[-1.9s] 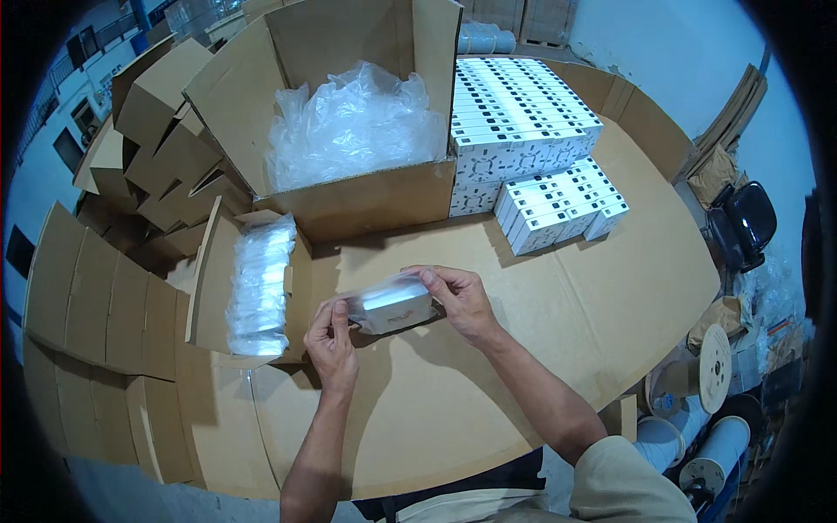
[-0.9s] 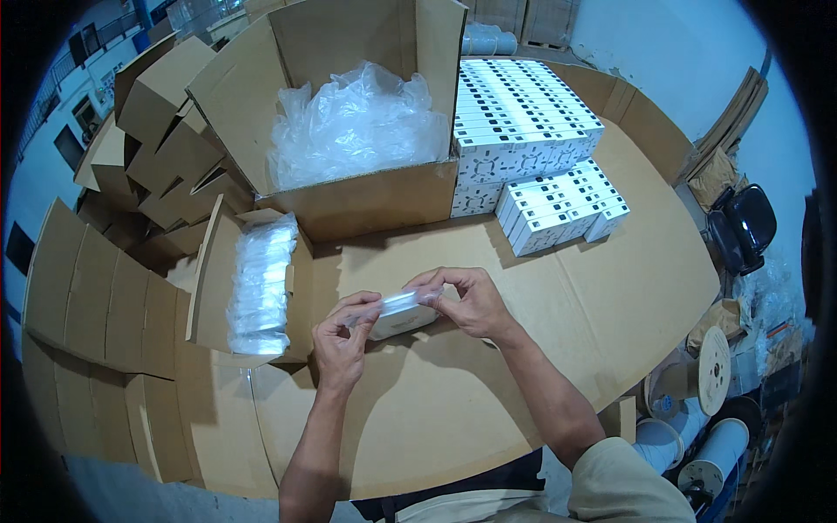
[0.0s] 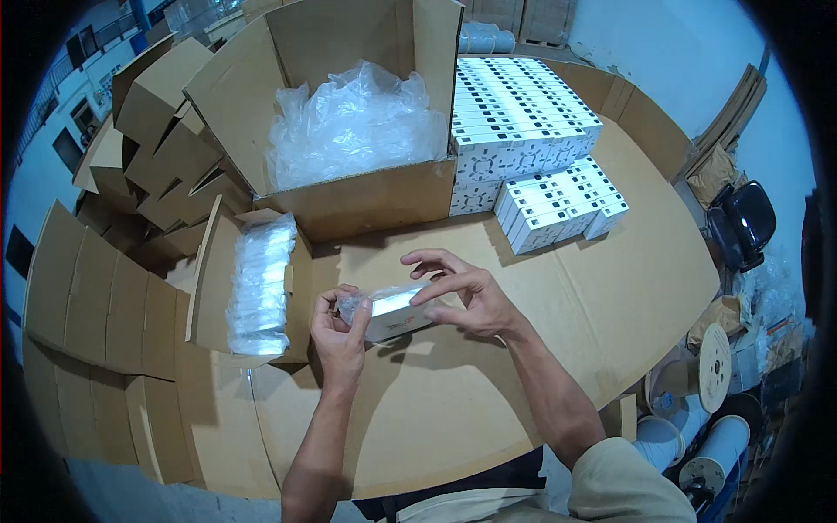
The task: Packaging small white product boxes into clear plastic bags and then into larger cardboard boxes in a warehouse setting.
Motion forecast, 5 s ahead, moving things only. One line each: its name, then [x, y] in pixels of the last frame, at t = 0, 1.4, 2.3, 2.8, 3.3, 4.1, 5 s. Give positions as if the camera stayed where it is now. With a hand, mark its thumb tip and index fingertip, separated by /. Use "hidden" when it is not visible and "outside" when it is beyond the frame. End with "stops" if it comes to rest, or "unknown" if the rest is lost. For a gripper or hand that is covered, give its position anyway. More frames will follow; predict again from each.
white product box in clear plastic bag: [396, 314] [397, 314] [304, 297] [261, 312] [250, 326] [258, 336] hidden
left hand: [367, 301]/[352, 296] [399, 320]/[386, 300] [377, 445]/[352, 410] [377, 445]/[353, 410] [376, 445]/[351, 411] [376, 446]/[353, 412] [331, 394]/[248, 382]
right hand: [427, 314]/[415, 294] [417, 312]/[408, 289] [343, 307]/[339, 279] [302, 322]/[295, 297] [297, 339]/[261, 320] [282, 373]/[259, 325] [376, 369]/[352, 302]

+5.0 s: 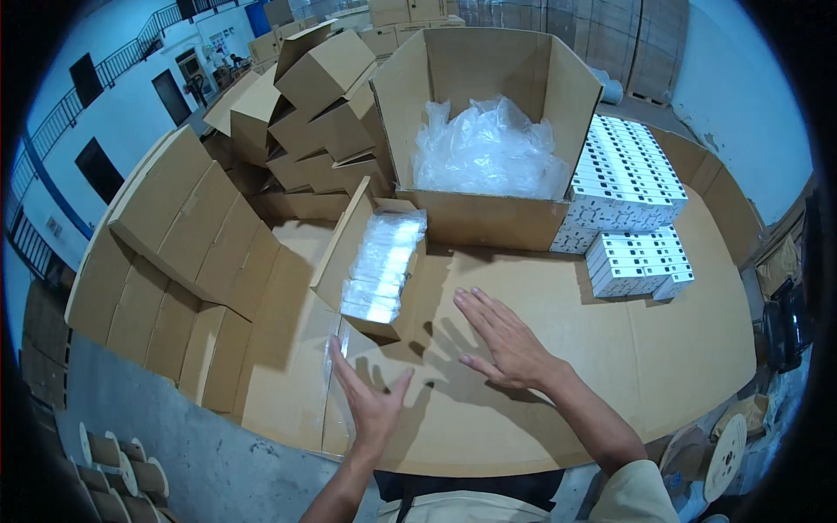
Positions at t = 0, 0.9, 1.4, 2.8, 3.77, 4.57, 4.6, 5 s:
small cardboard carton of bagged products: [377, 267] [399, 296] [488, 345] [511, 349] [508, 347] [511, 352] stops
left hand: [406, 373]/[336, 341] [382, 343]/[326, 308] [437, 371]/[406, 300] [454, 379]/[417, 306] [455, 395]/[442, 335] [454, 383]/[443, 344] [455, 382]/[444, 346] [449, 385]/[448, 361]
right hand: [461, 358]/[459, 297] [494, 401]/[508, 340] [515, 405]/[559, 347] [552, 400]/[598, 345] [526, 377]/[559, 336] [513, 406]/[525, 385] [512, 405]/[523, 386] [522, 407]/[527, 392]

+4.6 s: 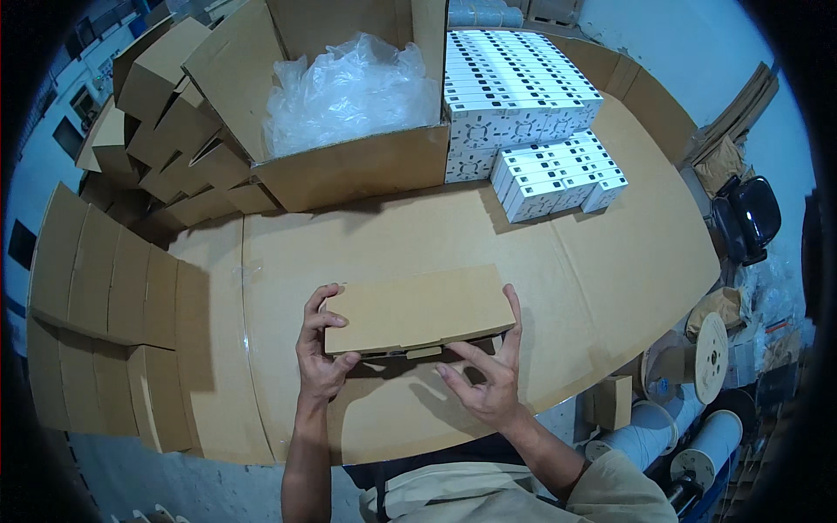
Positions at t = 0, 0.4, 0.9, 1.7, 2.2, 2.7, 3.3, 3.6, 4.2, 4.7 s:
small cardboard carton of bagged products: [417, 312] [418, 315] [418, 316] [416, 315] [416, 312] [413, 309] [379, 299] [215, 328] [112, 423] [113, 411]
left hand: [363, 361]/[343, 322] [360, 365]/[353, 338] [359, 365]/[352, 338] [414, 360]/[393, 349] [406, 352]/[393, 346] [394, 353]/[378, 338] [368, 353]/[323, 305] [256, 378]/[195, 357] [163, 449]/[127, 457] [147, 435]/[120, 451]
right hand: [442, 369]/[446, 346] [454, 368]/[452, 352] [491, 336]/[492, 327] [436, 360]/[438, 351] [438, 351]/[441, 339] [469, 341]/[475, 328] [538, 319]/[536, 300] [539, 315]/[532, 299] [526, 317]/[525, 302] [530, 317]/[527, 304]

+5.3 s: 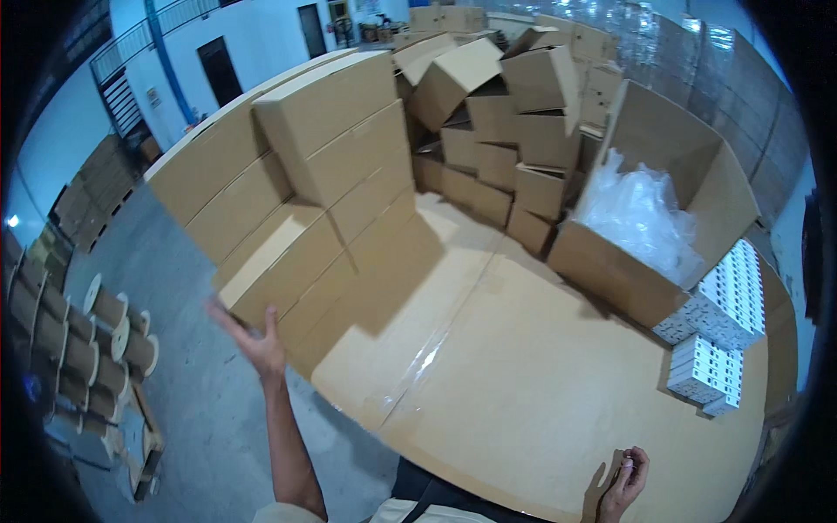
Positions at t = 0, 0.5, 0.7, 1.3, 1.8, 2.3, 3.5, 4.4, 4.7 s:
small empty cardboard carton: [532, 41] [532, 41] [532, 41] [515, 40] [488, 45] [499, 290] [526, 340] [509, 336] [497, 311]
left hand: [264, 307]/[210, 301] [464, 164]/[447, 135] [514, 75]/[490, 48] [502, 30]/[492, 35] outside/[399, 2] [373, 293]/[391, 257] [477, 423]/[488, 407] [437, 347]/[429, 369] [427, 314]/[423, 346]
right hand: [630, 460]/[632, 450] [616, 465]/[620, 455] [611, 467]/[617, 459] [604, 467]/[612, 462] [598, 464]/[606, 455] [582, 378]/[604, 342] [575, 286]/[576, 294] [516, 377]/[532, 358] [529, 339]/[543, 329]

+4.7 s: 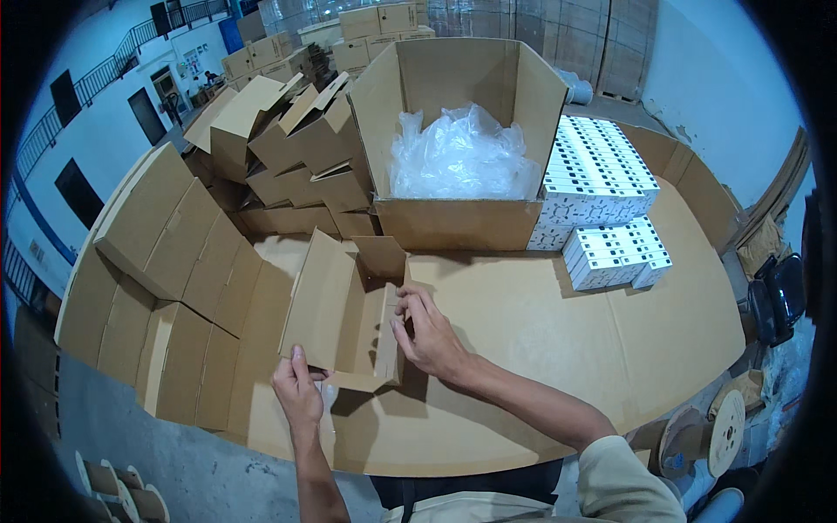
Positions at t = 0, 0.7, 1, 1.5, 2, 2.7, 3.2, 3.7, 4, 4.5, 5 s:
small empty cardboard carton: [351, 314] [342, 278] [362, 278] stops
small white product box: [653, 273] [653, 273] [653, 273] [653, 273] [649, 276] [646, 300] [574, 295] [483, 289] [477, 277] stops
left hand: [293, 346]/[310, 374] [291, 303]/[300, 332] [272, 363]/[289, 357] [462, 343]/[458, 344] [458, 311]/[452, 314] [462, 314]/[459, 319] [473, 309]/[471, 309] [451, 288]/[457, 282] [459, 289]/[450, 265] [456, 301]/[453, 275] [444, 243]/[443, 227]
right hand: [394, 322]/[402, 308] [383, 280]/[394, 269] [402, 297]/[413, 271] [601, 290]/[611, 268] [647, 293]/[658, 272] [652, 310]/[653, 293] [582, 306]/[582, 287] [497, 302]/[493, 282] [494, 298]/[503, 283] [496, 301]/[504, 280] [515, 322]/[520, 294]

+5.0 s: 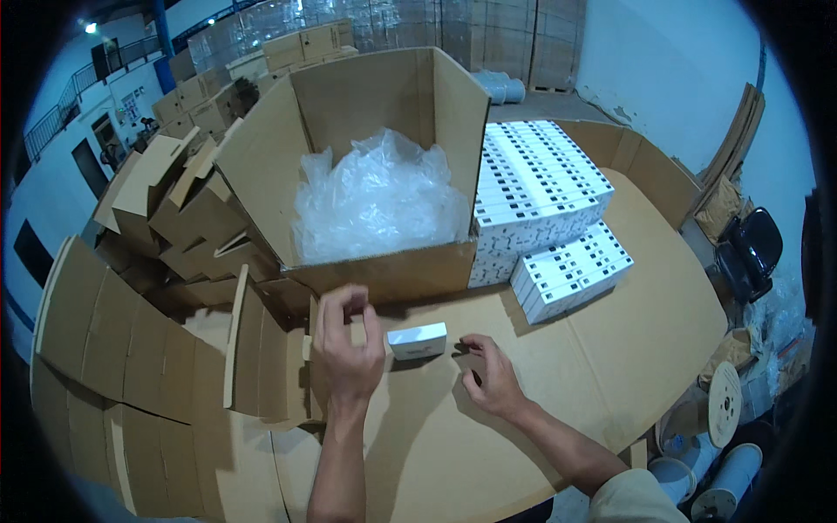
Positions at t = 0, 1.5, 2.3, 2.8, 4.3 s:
clear plastic bag: hidden [384, 302] [424, 402] [416, 401] [439, 402]
left hand: [365, 312]/[361, 295] [344, 303]/[343, 299] [396, 375]/[401, 379] [371, 380]/[369, 381] [397, 380]/[405, 395]
right hand: [469, 370]/[469, 340] [472, 366]/[475, 343] [446, 380]/[448, 373] [448, 380]/[452, 385] [473, 362]/[465, 375]

